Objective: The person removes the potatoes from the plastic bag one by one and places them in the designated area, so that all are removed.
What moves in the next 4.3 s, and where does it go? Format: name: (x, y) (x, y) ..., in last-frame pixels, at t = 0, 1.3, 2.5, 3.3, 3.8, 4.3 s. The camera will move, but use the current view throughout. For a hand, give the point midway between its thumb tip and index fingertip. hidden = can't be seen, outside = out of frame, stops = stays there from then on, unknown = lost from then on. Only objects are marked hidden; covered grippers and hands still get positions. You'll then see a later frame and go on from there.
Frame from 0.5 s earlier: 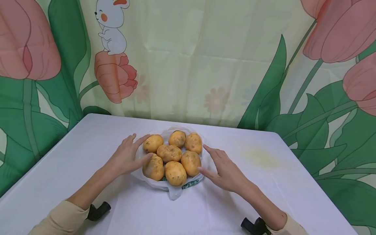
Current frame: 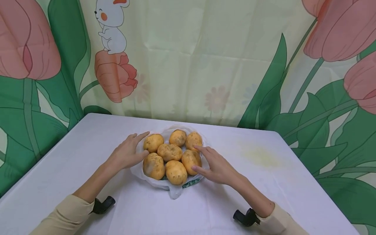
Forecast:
oval yellow potato: (191, 162) (185, 160) (184, 158) (194, 147) (205, 141) (215, 138)
left hand: (148, 142) (138, 146) (139, 147) stops
right hand: (195, 158) (186, 158) (185, 158) (195, 147) (207, 140) (217, 137)

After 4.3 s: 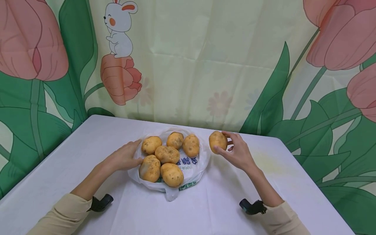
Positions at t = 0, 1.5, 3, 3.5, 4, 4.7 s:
oval yellow potato: (218, 142) (219, 149) hidden (223, 150) stops
right hand: (220, 141) (219, 147) (204, 146) (199, 146) (193, 145) (192, 146)

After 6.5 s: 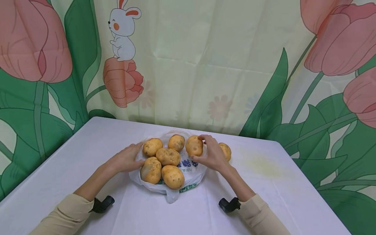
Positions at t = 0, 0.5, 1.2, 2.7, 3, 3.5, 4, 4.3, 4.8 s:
yellow potato with brown marks: (194, 146) (203, 144) (217, 138) (242, 145) (243, 148) (241, 152) (240, 155) stops
right hand: (197, 148) (206, 147) (222, 140) (247, 146) (248, 148) (246, 152) (245, 156) stops

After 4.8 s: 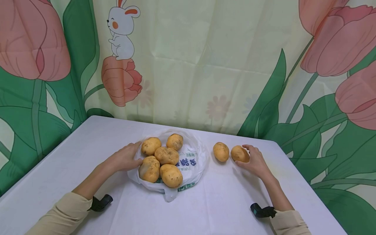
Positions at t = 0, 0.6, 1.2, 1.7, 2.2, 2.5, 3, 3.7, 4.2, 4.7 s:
right hand: (242, 155) (241, 155) (232, 151) (220, 153) (208, 154) (199, 158) (188, 163) (174, 170) (171, 172) (169, 175)

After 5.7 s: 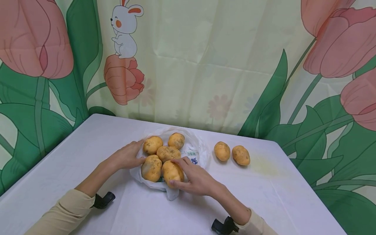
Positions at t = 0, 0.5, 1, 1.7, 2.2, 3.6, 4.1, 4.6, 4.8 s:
plump yellow potato: (173, 173) (178, 167) (191, 153) (206, 142) (219, 134) (264, 122) (269, 124) (270, 127) (270, 129)
right hand: (171, 173) (177, 165) (191, 152) (208, 142) (222, 134) (271, 120) (276, 121) (276, 125) (276, 126)

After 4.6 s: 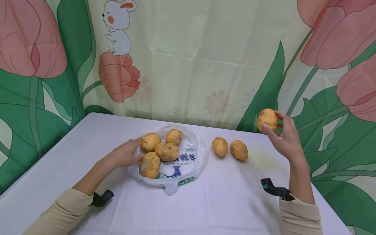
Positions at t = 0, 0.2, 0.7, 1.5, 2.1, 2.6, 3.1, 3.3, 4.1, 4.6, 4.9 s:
plump yellow potato: (267, 121) (267, 123) (265, 130) (262, 140) (259, 146) (257, 151) stops
right hand: (273, 119) (273, 120) (269, 127) (264, 137) (261, 145) (259, 150) (259, 149) (259, 148) (258, 145) (255, 139) (250, 136)

